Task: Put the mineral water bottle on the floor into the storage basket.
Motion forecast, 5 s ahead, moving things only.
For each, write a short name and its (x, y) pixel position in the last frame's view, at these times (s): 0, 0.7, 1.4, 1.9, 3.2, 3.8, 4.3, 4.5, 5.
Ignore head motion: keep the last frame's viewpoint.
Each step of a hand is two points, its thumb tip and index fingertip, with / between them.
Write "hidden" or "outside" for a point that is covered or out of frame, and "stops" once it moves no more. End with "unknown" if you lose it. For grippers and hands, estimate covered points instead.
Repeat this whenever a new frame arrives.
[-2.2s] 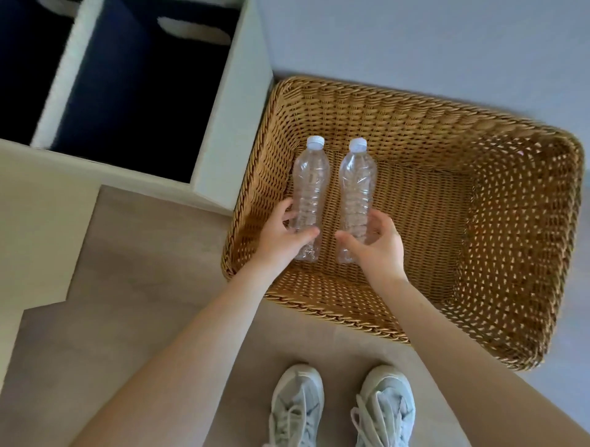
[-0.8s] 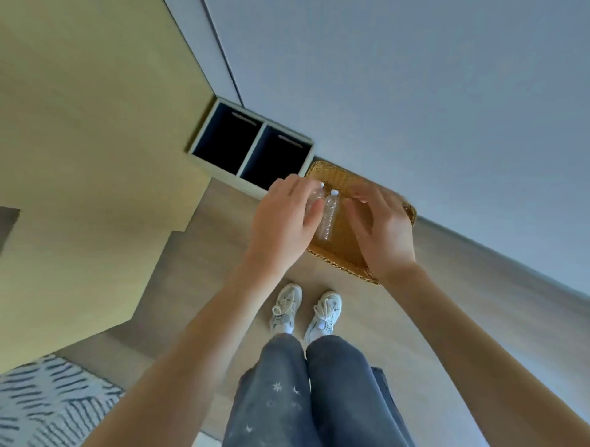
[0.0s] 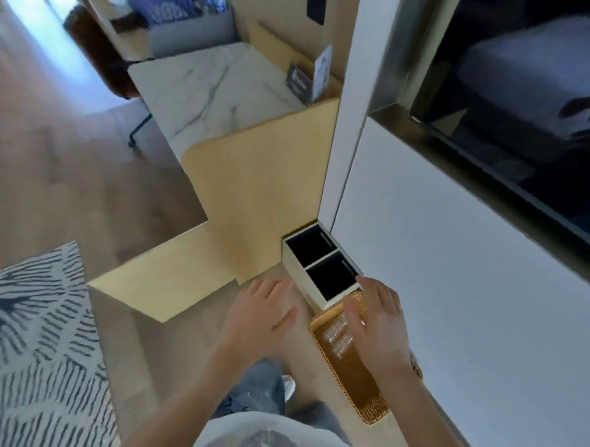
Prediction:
clear plastic bottle with white cap: hidden hidden hidden hidden (187, 233) (187, 233) (192, 240) (181, 231) (82, 132)
clear plastic bottle with white cap: hidden hidden hidden hidden (207, 257) (207, 257) (215, 263) (205, 257) (139, 192)
left hand: (295, 307)/(289, 286) outside outside outside (110, 181)/(122, 178) (199, 253)/(202, 249) (207, 261)/(207, 257) (194, 254)/(197, 250) (115, 186)/(124, 182)
right hand: (350, 294)/(356, 281) (48, 351)/(68, 323) outside outside (120, 197)/(135, 201) (201, 261)/(212, 262) (206, 268)/(218, 268) (195, 263)/(207, 263) (124, 197)/(141, 200)

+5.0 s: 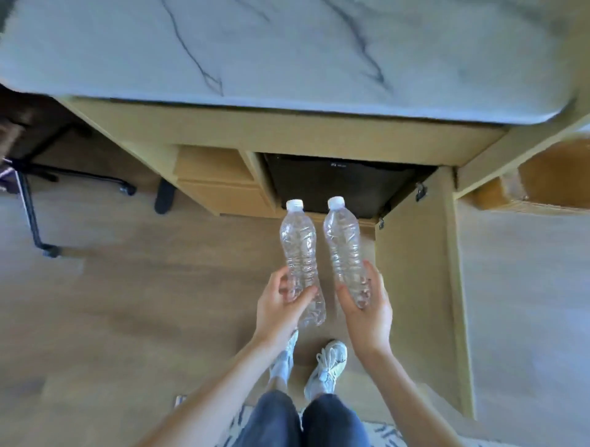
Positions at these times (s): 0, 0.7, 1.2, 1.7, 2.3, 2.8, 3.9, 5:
clear plastic bottle with white cap: (301, 262) hidden hidden hidden hidden hidden hidden outside
clear plastic bottle with white cap: (346, 255) hidden hidden hidden hidden hidden outside (559, 172)

